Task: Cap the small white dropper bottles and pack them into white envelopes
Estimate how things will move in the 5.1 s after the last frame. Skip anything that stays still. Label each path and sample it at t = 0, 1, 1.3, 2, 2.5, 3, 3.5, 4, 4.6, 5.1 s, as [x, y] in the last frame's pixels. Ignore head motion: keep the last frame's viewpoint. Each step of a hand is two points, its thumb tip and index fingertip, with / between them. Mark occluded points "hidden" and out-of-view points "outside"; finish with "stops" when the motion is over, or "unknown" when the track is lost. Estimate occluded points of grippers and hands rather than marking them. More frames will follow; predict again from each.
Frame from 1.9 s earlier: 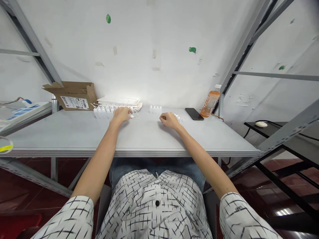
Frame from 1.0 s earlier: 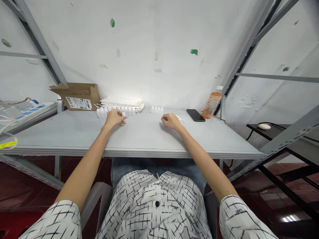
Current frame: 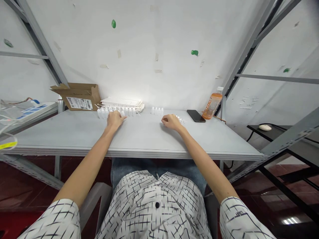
small white dropper bottle: [153, 111] [153, 111] [153, 111] [150, 109] [144, 111] [144, 112] [151, 117] stops
small translucent dropper tip: hidden hidden hidden hidden hidden [185, 120] [183, 111] [155, 113] stops
left hand: [126, 116]/[123, 120] [152, 111]/[154, 102] [151, 115]/[154, 106] [151, 109]/[151, 106] [145, 114]/[144, 114] [145, 114]/[144, 115] [153, 119]/[154, 118] [156, 118]/[156, 118] [154, 118]/[155, 117] [156, 117]/[155, 109]
right hand: [165, 121]/[162, 123] [164, 123]/[162, 125] [164, 122]/[162, 124] [165, 121]/[162, 123] [185, 109]/[182, 109] [186, 120]/[187, 121] [183, 111]/[183, 113] [156, 113]/[156, 115] stops

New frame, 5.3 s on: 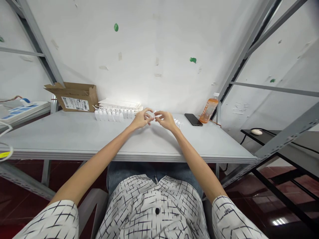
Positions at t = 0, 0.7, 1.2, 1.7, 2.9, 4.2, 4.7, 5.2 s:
left hand: [155, 119]/[153, 113] [157, 118]/[152, 115] [157, 118]/[152, 116] [157, 118]/[151, 117] [152, 116]/[149, 113] [153, 115]/[151, 121] [152, 121]/[150, 120] [151, 122]/[152, 118]
right hand: [156, 118]/[153, 116] [155, 118]/[153, 116] [155, 117]/[153, 118] [155, 118]/[152, 117] [155, 116]/[153, 114] [149, 118]/[148, 118] [149, 121]/[150, 122] [149, 124]/[152, 122]

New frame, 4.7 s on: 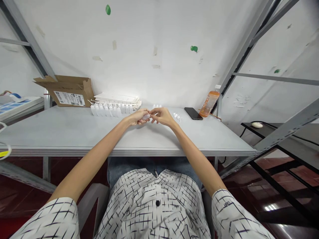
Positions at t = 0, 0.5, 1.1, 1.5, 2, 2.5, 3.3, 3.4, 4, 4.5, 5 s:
small white dropper bottle: [146, 117] [147, 116] [148, 112] stops
left hand: [151, 116]/[149, 114] [150, 116]/[151, 113] [152, 108]/[147, 112] [153, 108]/[147, 111] [153, 112]/[149, 112] [154, 111]/[151, 111] [152, 110]/[150, 111] [152, 110]/[150, 111] [152, 113]/[152, 111] [151, 115]/[151, 110] [152, 107]/[152, 108]
right hand: [148, 116]/[149, 117] [148, 119]/[151, 117] [151, 113]/[151, 111] [149, 110]/[151, 111] [149, 110]/[152, 111] [150, 111]/[152, 109] [150, 110]/[153, 111] [150, 110]/[153, 111] [151, 110]/[154, 110] [152, 112]/[154, 110] [151, 110]/[153, 109]

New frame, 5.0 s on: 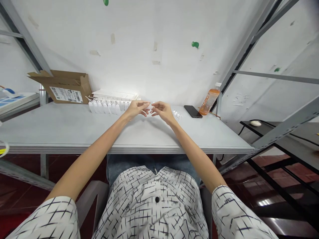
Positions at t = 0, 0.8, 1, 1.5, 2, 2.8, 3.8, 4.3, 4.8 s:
small white bottle cap: hidden hidden hidden hidden hidden [178, 114] [163, 108] [156, 108] [154, 110]
left hand: [151, 104]/[152, 105] [151, 111]/[152, 108] [152, 113]/[152, 108] [153, 109]/[151, 110] [152, 111]/[151, 108] [152, 112]/[150, 109] [152, 117]/[153, 113] [155, 114]/[153, 111] [156, 113]/[155, 111]
right hand: [151, 107]/[152, 106] [152, 110]/[154, 110] [153, 111]/[154, 110] [153, 108]/[154, 107] [169, 104]/[166, 104] [181, 113]/[179, 114] [165, 106]/[164, 107] [158, 107]/[158, 107] [155, 109]/[155, 108]

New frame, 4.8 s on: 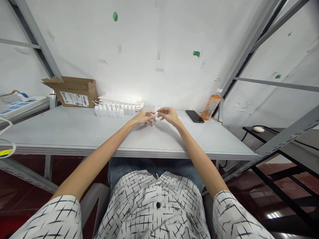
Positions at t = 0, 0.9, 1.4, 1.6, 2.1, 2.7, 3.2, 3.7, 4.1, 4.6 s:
left hand: [158, 117]/[157, 115] [159, 118]/[157, 121] [158, 124]/[157, 121] [158, 123]/[157, 120] [157, 123]/[157, 122] [158, 124]/[156, 124] [158, 124]/[156, 121] stops
right hand: [157, 113]/[157, 113] [154, 112]/[160, 121] [157, 112]/[159, 121] [156, 112]/[158, 118] [153, 115]/[159, 121] stops

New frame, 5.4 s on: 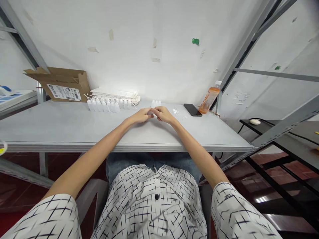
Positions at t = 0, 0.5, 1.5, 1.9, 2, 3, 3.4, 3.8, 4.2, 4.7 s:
small white dropper bottle: [151, 114] [150, 113] [148, 106] [149, 105] stops
small white bottle cap: [154, 114] [153, 112] [150, 104] [152, 102] stops
left hand: [154, 117]/[155, 115] [154, 115]/[153, 115] [154, 107]/[150, 109] [152, 100]/[151, 108] [153, 101]/[151, 108] [153, 107]/[153, 110] [152, 105]/[152, 107] [152, 106]/[153, 108] [152, 107]/[153, 108] [152, 108]/[153, 111]
right hand: [150, 108]/[156, 116] [150, 108]/[157, 114] [155, 105]/[155, 111] [156, 104]/[157, 104] [156, 103]/[157, 104] [153, 102]/[157, 107] [155, 103]/[156, 104] [155, 103]/[155, 103] [154, 103]/[156, 105] [157, 100]/[157, 103]

